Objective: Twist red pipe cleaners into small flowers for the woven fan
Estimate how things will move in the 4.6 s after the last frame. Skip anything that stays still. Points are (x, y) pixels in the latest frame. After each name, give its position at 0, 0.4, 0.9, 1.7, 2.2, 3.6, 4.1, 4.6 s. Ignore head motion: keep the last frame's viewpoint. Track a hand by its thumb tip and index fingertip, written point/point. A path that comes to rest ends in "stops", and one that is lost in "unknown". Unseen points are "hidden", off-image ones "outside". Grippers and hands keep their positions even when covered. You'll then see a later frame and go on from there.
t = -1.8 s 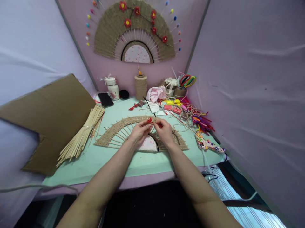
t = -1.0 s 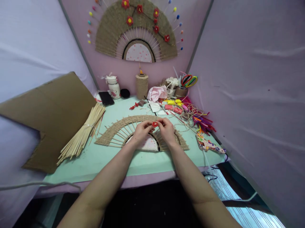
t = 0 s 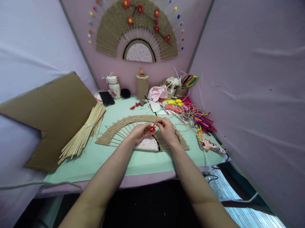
small red pipe cleaner flower: (152, 129) (150, 127) (151, 121) (151, 121) (151, 119) (151, 121) stops
left hand: (151, 124)/(153, 125) (149, 123)/(151, 125) (152, 124)/(151, 121) (152, 123)/(151, 124) (154, 122)/(153, 121) (151, 122)/(146, 120) stops

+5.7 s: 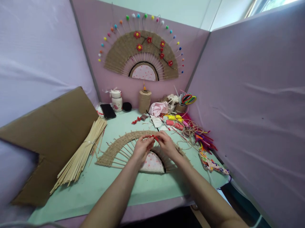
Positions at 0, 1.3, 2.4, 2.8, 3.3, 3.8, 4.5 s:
small red pipe cleaner flower: (152, 137) (147, 135) (143, 131) (148, 133) (144, 130) (144, 131) (148, 133)
red-handled scissors: hidden hidden (147, 141) (149, 143) (152, 142) stops
left hand: (154, 137)/(149, 136) (149, 135)/(145, 135) (145, 133)/(140, 133) (150, 135)/(145, 133) (146, 133)/(143, 133) (146, 133)/(143, 133) (149, 135)/(146, 135)
right hand: (156, 137)/(153, 138) (168, 111)/(168, 111) (143, 145)/(144, 147) (148, 145)/(147, 148) (152, 145)/(150, 143) (151, 145)/(153, 148) (152, 147)/(153, 147)

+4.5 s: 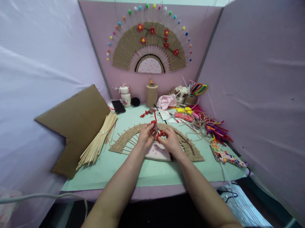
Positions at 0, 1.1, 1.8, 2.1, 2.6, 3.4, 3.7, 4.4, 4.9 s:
small red pipe cleaner flower: (154, 123) (156, 124) (156, 125) (155, 124) (158, 125) (161, 128) (162, 129) stops
red-handled scissors: (159, 132) (159, 133) (160, 135) (168, 129) hidden hidden (179, 124) stops
left hand: (154, 124)/(152, 124) (158, 125)/(157, 126) (158, 126)/(156, 127) (156, 125)/(154, 125) (159, 128)/(159, 128) (159, 130)/(162, 130) (159, 130)/(160, 126) (159, 130)/(161, 129) (160, 132)/(162, 130)
right hand: (159, 136)/(160, 136) (158, 135)/(162, 141) (157, 136)/(163, 143) (164, 129)/(168, 136) unknown

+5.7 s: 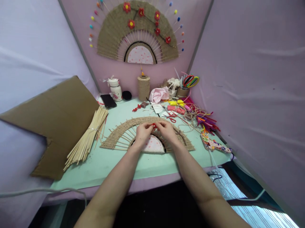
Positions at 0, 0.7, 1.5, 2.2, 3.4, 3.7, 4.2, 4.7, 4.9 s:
small red pipe cleaner flower: (154, 126) (150, 121) (164, 121) (163, 121) (164, 121) (163, 119) (137, 111) stops
left hand: (153, 126)/(155, 126) (150, 120)/(151, 120) (163, 119)/(163, 121) (162, 120)/(164, 120) (163, 119)/(161, 121) (162, 117)/(160, 119) (137, 110)/(135, 113) (142, 107)/(142, 107) (155, 114)/(155, 113)
right hand: (155, 123)/(153, 126) (165, 121)/(162, 121) (179, 120)/(175, 121) (177, 120)/(174, 121) (168, 118)/(167, 121) (170, 118)/(168, 119) (170, 118)/(168, 120) (169, 119)/(167, 120) (184, 122)/(181, 122)

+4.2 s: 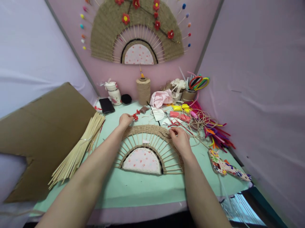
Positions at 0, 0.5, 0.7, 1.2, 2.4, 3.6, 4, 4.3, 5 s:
long red pipe cleaner: hidden hidden hidden hidden outside (117, 148) (154, 138) (153, 139) (143, 159)
left hand: (135, 117)/(133, 120) (139, 117)/(139, 115) (152, 126)/(153, 123) (184, 135)/(186, 136) (207, 145)/(214, 141) (142, 141)/(146, 138) (152, 137)/(155, 138) (151, 138)/(153, 137) (153, 142)/(151, 141)
right hand: (170, 130)/(169, 131) (169, 132)/(167, 132) (187, 139)/(183, 137) (232, 141)/(227, 140) outside (148, 149)/(150, 147) (157, 141)/(158, 138) (153, 144)/(155, 139) (152, 142)/(156, 139)

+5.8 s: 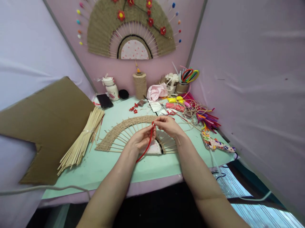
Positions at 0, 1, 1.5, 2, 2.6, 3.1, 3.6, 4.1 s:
long red pipe cleaner: (149, 143) (151, 145) (150, 147) (152, 148) (174, 163) (154, 170) (167, 161) (167, 159)
left hand: (152, 127)/(153, 125) (154, 128)/(152, 125) (156, 128)/(154, 128) (157, 128)/(155, 128) (156, 130)/(155, 130) (156, 130)/(155, 132) (157, 133)/(153, 134) (155, 131)/(152, 134)
right hand: (153, 123)/(154, 123) (153, 124)/(156, 126) (156, 123)/(153, 121) (156, 126)/(154, 124) (156, 128)/(153, 126) (154, 128)/(153, 128) (156, 129)/(155, 131) (155, 127)/(155, 129)

